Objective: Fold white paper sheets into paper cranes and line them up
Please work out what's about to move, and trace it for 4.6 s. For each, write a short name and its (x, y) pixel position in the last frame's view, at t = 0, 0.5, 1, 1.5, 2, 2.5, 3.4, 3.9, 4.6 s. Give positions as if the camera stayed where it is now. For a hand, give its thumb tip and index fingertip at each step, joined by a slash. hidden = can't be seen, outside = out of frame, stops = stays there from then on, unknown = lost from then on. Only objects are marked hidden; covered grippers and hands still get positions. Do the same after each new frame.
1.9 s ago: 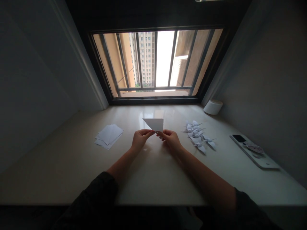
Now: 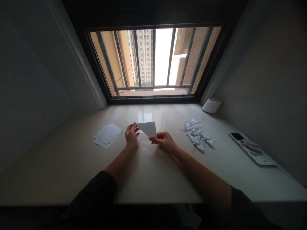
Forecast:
white square origami paper: (149, 128) (152, 126) (151, 129) (156, 130) (159, 126) (157, 122) (154, 128) stops
left hand: (136, 123)/(136, 126) (143, 124)/(141, 120) (148, 128)/(149, 125) (152, 131)/(151, 129) (151, 132)/(152, 131) (148, 127)/(147, 130) (147, 126)/(145, 123) (147, 126)/(147, 126) (147, 127)/(147, 127)
right hand: (150, 139)/(151, 142) (154, 134)/(155, 138) (156, 132)/(154, 133) (158, 131)/(158, 131) (165, 124)/(165, 125) (165, 125)/(165, 125) (161, 127)/(160, 129) (162, 126)/(162, 131) (163, 125)/(164, 131)

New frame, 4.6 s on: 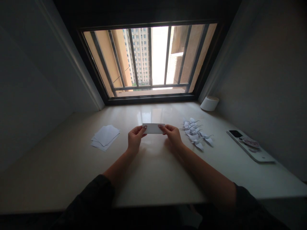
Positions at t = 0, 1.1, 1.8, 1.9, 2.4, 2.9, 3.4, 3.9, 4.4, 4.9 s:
white square origami paper: (153, 128) (154, 138) (153, 130) (152, 130) (153, 130) (153, 129) (154, 130) (153, 131) (152, 128) (154, 124)
left hand: (146, 127)/(146, 127) (153, 134)/(152, 131) (150, 129)/(150, 127) (149, 128)/(149, 127) (150, 128)/(150, 127) (155, 134)/(155, 136) (155, 135)/(155, 137) (153, 136)/(150, 139) (147, 129)/(142, 120) (151, 131)/(152, 130)
right hand: (161, 125)/(162, 131) (157, 130)/(158, 133) (154, 131)/(155, 135) (155, 130)/(154, 134) (156, 131)/(158, 135) (158, 129)/(157, 131) (161, 126)/(160, 128) (162, 126)/(162, 121) (156, 133)/(159, 136) (153, 134)/(154, 135)

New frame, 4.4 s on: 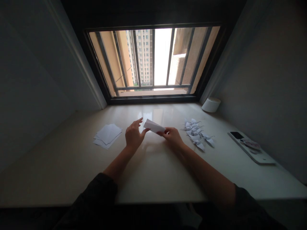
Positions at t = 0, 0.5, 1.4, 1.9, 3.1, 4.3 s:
white square origami paper: (154, 127) (156, 123) (150, 130) (149, 131) (150, 123) (155, 128)
left hand: (149, 128)/(144, 119) (153, 130)/(154, 130) (142, 125)/(141, 127) (133, 123)/(134, 125) (154, 130)/(152, 125) (152, 130)/(151, 133)
right hand: (158, 132)/(160, 135) (155, 133)/(156, 134) (150, 140)/(151, 140) (152, 139)/(152, 140) (155, 133)/(155, 128) (164, 125)/(163, 126)

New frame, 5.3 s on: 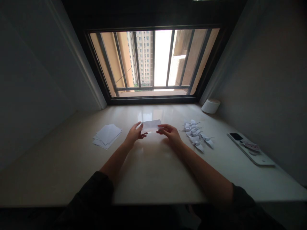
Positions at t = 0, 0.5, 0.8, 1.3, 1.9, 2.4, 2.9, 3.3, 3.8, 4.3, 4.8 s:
white square origami paper: (151, 126) (155, 124) (155, 123) (155, 126) (153, 133) (153, 133) (153, 132) (155, 130) (153, 130) (154, 128) (155, 132)
left hand: (144, 124)/(143, 123) (150, 129)/(149, 128) (148, 127)/(147, 130) (153, 131)/(147, 121) (153, 131)/(152, 126) (153, 131)/(152, 126) (151, 130)/(150, 126) (152, 129)/(151, 126) (150, 128)/(149, 126) (155, 133)/(154, 135) (157, 137)/(157, 139)
right hand: (159, 130)/(159, 126) (163, 126)/(163, 128) (163, 126)/(164, 129) (163, 126)/(166, 122) (158, 130)/(158, 124) (158, 131)/(158, 124) (157, 130)/(160, 122) (155, 131)/(156, 135) (156, 132)/(156, 134) (157, 131)/(157, 133) (161, 127)/(161, 129)

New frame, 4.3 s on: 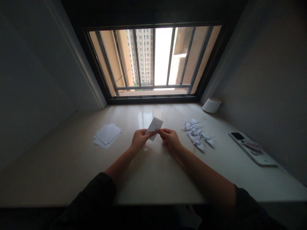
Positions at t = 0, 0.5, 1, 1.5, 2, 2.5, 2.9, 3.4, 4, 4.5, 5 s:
white square origami paper: (154, 128) (156, 132) (155, 132) (154, 129) (154, 126) (154, 124) (151, 126) (149, 128) (154, 124) (150, 122) (145, 121)
left hand: (155, 133)/(155, 135) (158, 137)/(157, 138) (156, 137)/(155, 138) (152, 135)/(149, 137) (150, 128)/(145, 119) (152, 129)/(153, 130) (142, 123)/(142, 124) (139, 125)/(140, 128) (137, 120)/(139, 121) (149, 126)/(149, 129) (145, 124)/(145, 128)
right hand: (158, 130)/(158, 132) (161, 127)/(161, 129) (162, 127)/(162, 129) (160, 128)/(161, 123) (157, 133)/(161, 136) (153, 134)/(154, 137) (151, 137)/(152, 140) (149, 138)/(151, 142) (154, 133)/(156, 137) (155, 131)/(155, 135) (162, 127)/(160, 128)

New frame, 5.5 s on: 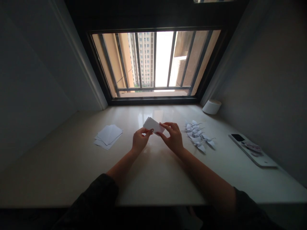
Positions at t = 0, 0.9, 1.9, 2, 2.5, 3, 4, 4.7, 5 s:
white square origami paper: (153, 125) (158, 130) (156, 131) (157, 132) (158, 135) (155, 127) (155, 129) (162, 127) (159, 128)
left hand: (153, 130)/(152, 133) (153, 128)/(157, 128) (151, 127)/(152, 132) (153, 129)/(153, 132) (152, 129)/(152, 131) (150, 127)/(150, 127) (153, 131)/(153, 131) (157, 136)/(158, 134) (157, 133)/(154, 125)
right hand: (159, 132)/(160, 123) (162, 127)/(156, 132) (164, 127)/(163, 128) (165, 127)/(164, 126) (164, 127)/(163, 128) (163, 128)/(164, 122) (158, 133)/(161, 123) (161, 130)/(165, 121) (158, 133)/(160, 124)

